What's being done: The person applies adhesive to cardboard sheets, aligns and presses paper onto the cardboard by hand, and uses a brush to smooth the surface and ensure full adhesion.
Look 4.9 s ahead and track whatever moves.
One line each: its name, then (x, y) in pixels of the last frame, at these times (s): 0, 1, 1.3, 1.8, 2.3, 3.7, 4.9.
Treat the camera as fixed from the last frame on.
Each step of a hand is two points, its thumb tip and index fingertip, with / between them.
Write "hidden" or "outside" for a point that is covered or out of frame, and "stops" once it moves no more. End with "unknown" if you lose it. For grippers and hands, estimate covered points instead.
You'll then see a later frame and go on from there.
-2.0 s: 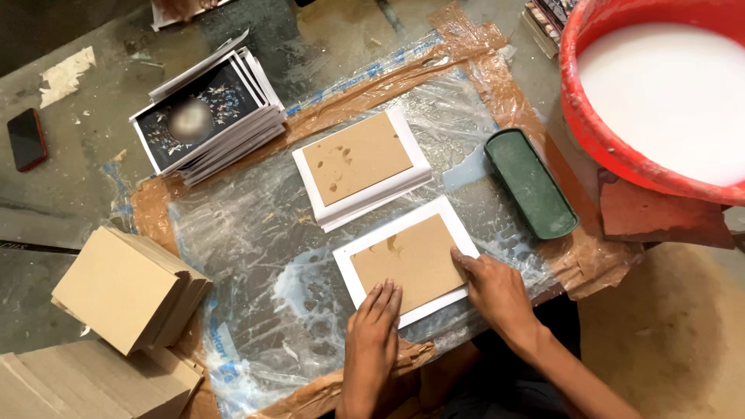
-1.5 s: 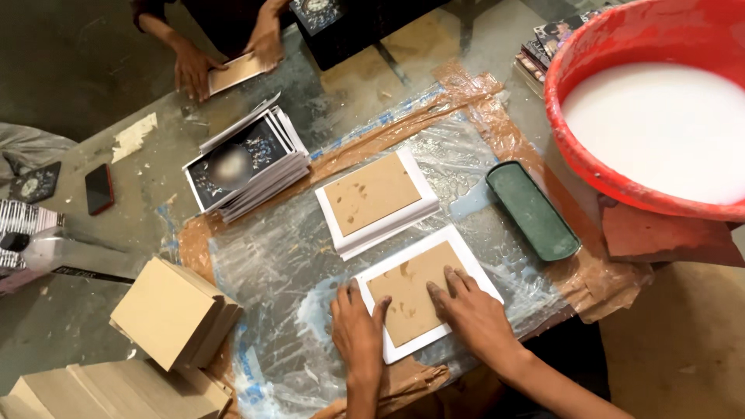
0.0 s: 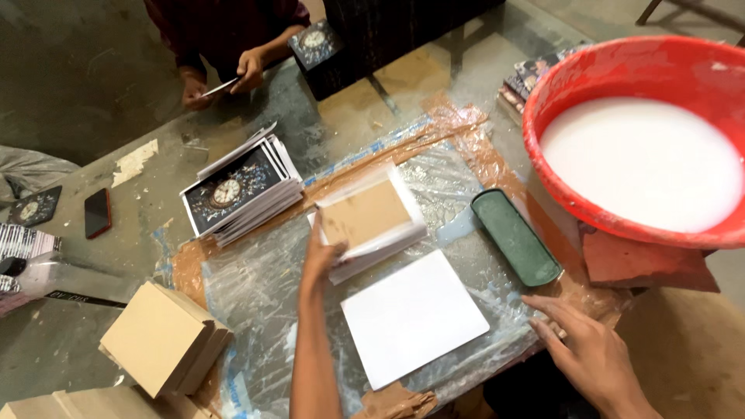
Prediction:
green scrub brush: (516, 237) (450, 282) (461, 248) (326, 339) (519, 235) stops
brown cardboard sheet: (153, 336) (153, 336) (153, 336) (153, 336) (138, 336) (388, 309) (394, 317)
white paper sheet: (414, 318) (380, 322) (396, 314) (396, 317) (393, 332) (394, 311) (400, 319)
left hand: (344, 245)/(315, 212) (375, 369)/(345, 311) (510, 343)/(486, 295) (508, 346)/(479, 313) (203, 320)/(178, 341) (378, 376)/(385, 338) (363, 327)/(337, 311)
right hand: (533, 325)/(529, 298) (429, 316)/(427, 263) (440, 270)/(455, 213) (318, 372)/(321, 312) (461, 295)/(457, 263) (445, 324)/(441, 303) (418, 330)/(412, 310)

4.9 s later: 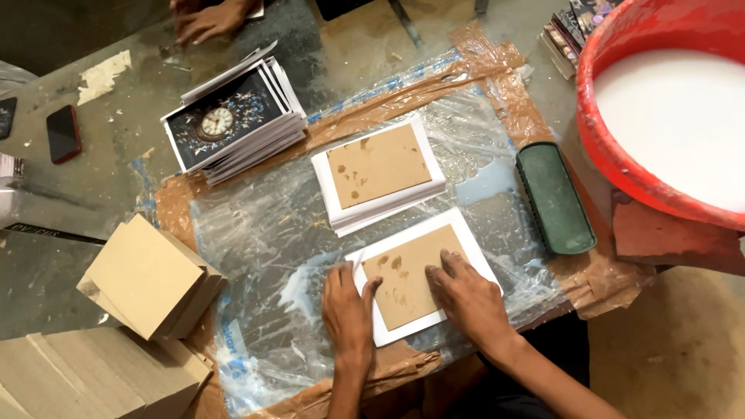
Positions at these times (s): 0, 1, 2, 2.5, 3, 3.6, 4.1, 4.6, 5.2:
left hand: (379, 283)/(351, 265) (394, 319)/(364, 297) (385, 346)/(368, 319) (376, 342)/(365, 315) (384, 348)/(380, 318) (380, 343)/(383, 328) (381, 327)/(383, 318) (390, 303)/(360, 276) (418, 317)/(369, 284)
right hand: (438, 290)/(434, 269) (438, 287)/(434, 267) (433, 288)/(430, 268) (435, 288)/(429, 267) (437, 286)/(434, 267) (435, 288)/(432, 267) (435, 285)/(429, 268) (433, 282)/(429, 266) (438, 273)/(438, 260)

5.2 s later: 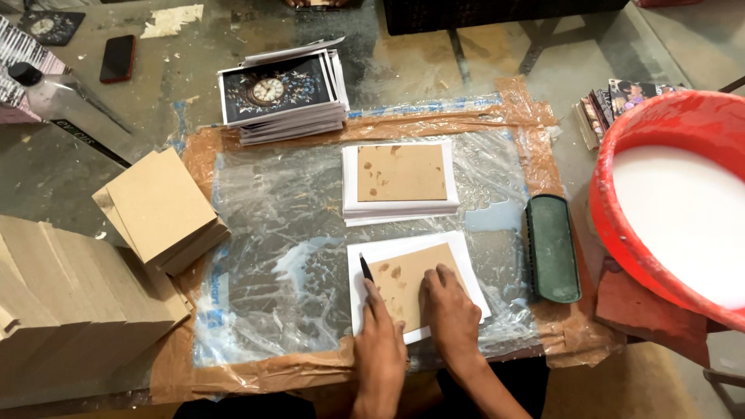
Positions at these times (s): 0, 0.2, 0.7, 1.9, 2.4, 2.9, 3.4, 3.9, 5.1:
green scrub brush: (553, 248) (553, 248) (553, 248) (553, 248) (495, 241) (519, 262) (419, 271) (453, 240) (546, 246)
brown cardboard sheet: (417, 289) (415, 291) (406, 283) (404, 170) stops
brown cardboard sheet: (160, 204) (160, 204) (160, 204) (160, 204) (160, 204) (160, 204) (160, 204) (160, 204) (400, 260)
white paper sheet: (419, 290) (418, 291) (409, 285) (403, 173) stops
white paper sheet: hidden hidden hidden (417, 283) (411, 283) (410, 281) (401, 279) (410, 299) (410, 299)
left hand: (401, 323)/(364, 278) (402, 327)/(358, 284) (385, 314)/(359, 275) (360, 215)/(329, 189) (367, 339)/(357, 268) (352, 331)/(355, 284) (519, 322)/(497, 279) (404, 351)/(397, 330) (357, 294)/(376, 273)
right hand: (430, 288)/(433, 275) (431, 286)/(435, 277) (425, 289)/(426, 275) (529, 305)/(530, 283) (474, 257)/(496, 219) (492, 277)/(511, 236) (393, 290)/(415, 241) (442, 265)/(443, 219) (492, 288)/(477, 266)

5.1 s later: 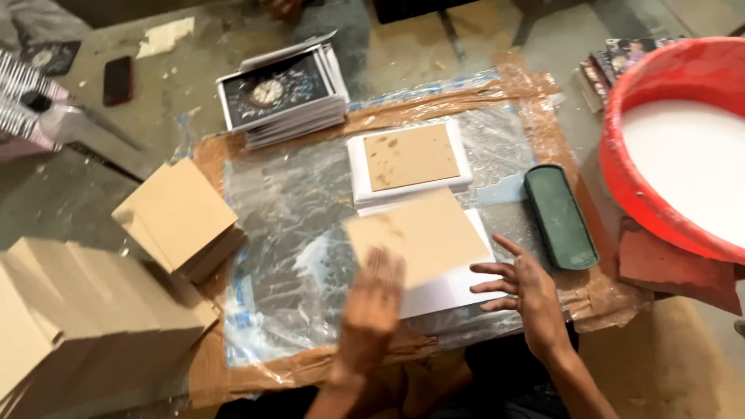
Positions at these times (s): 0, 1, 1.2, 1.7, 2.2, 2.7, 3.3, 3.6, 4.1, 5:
brown cardboard sheet: (418, 241) (431, 260) (431, 261) (434, 260) (435, 261) (438, 261) (441, 262) (439, 262) (434, 259) (434, 252)
white paper sheet: (436, 285) (432, 260) (433, 262) (435, 260) (436, 261) (440, 262) (441, 262) (440, 262) (435, 259) (439, 251)
left hand: (380, 280)/(396, 256) (400, 307)/(416, 277) (400, 306)/(415, 277) (403, 311)/(422, 281) (402, 312)/(424, 280) (404, 316)/(427, 281) (409, 313)/(426, 281) (407, 311)/(424, 282) (413, 304)/(414, 281) (396, 284)/(406, 268)
right hand: (512, 260)/(495, 241) (486, 282)/(479, 258) (488, 285)/(479, 263) (487, 279)/(489, 262) (482, 279)/(488, 268) (491, 278)/(489, 269) (497, 277)/(491, 269) (514, 274)/(517, 255) (521, 284)/(525, 263) (526, 281)/(503, 269)

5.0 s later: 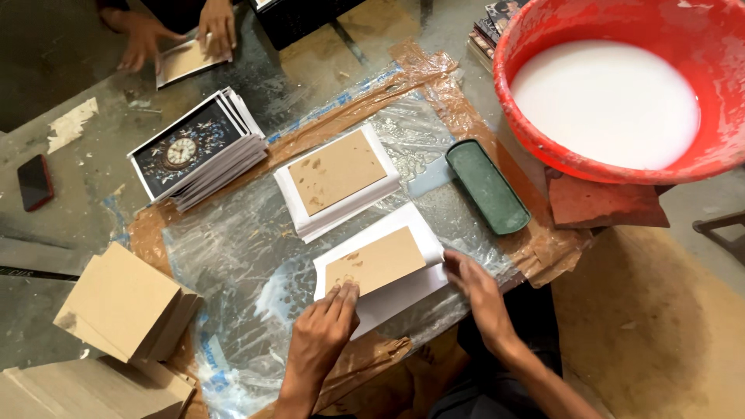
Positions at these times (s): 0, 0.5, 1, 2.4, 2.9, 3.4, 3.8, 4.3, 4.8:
green scrub brush: (487, 186) (487, 186) (487, 186) (487, 186) (468, 188) (422, 185) (467, 204) (483, 231) (442, 238)
brown cardboard sheet: (374, 264) (381, 271) (373, 276) (331, 180) (329, 186) stops
white paper sheet: (378, 262) (384, 269) (380, 276) (331, 182) (330, 189) stops
white paper sheet: (396, 303) (396, 303) (396, 303) (396, 303) (371, 272) (373, 281) (376, 285) (379, 285) (385, 274)
left hand: (345, 307)/(350, 289) (362, 324)/(366, 300) (385, 319)/(397, 305) (314, 206)/(288, 193) (355, 332)/(321, 278) (357, 337)/(324, 279) (358, 336)/(324, 280) (359, 330)/(333, 284) (409, 287)/(347, 265)
right hand: (465, 265)/(446, 257) (432, 265)/(424, 258) (424, 283)/(414, 248) (369, 175)/(381, 151) (464, 222)/(477, 181) (423, 210)/(429, 182) (456, 227)/(462, 190) (465, 260)/(469, 219) (436, 262)/(435, 201)

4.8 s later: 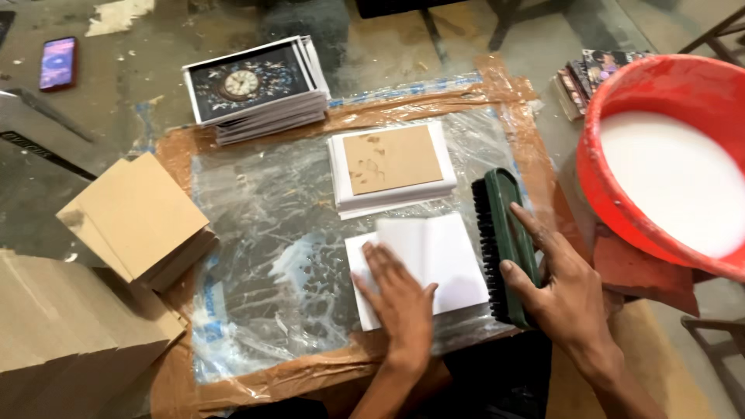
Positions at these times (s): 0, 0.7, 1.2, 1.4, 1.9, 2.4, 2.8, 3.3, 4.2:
green scrub brush: (509, 246) (439, 250) (357, 280) (509, 200) (537, 217) stops
brown cardboard sheet: (140, 215) (140, 215) (140, 215) (140, 215) (168, 252) (409, 262) (412, 264) stops
white paper sheet: (421, 265) (399, 280) (434, 284) (415, 275) (415, 275) (406, 263) stops
left hand: (437, 285)/(382, 246) (530, 289)/(502, 257) (492, 368)/(488, 318) (306, 282)/(263, 263) (230, 233)/(218, 229) (371, 316)/(387, 283) (377, 323)/(388, 288) (379, 320)/(387, 287) (380, 289)/(370, 268)
right hand: (503, 268)/(517, 207) (423, 273)/(444, 218) (358, 306)/(355, 261) (496, 229)/(506, 198) (486, 295)/(474, 269) (459, 283)/(458, 258) (458, 281)/(458, 261) (458, 285)/(457, 263) (461, 279)/(457, 265)

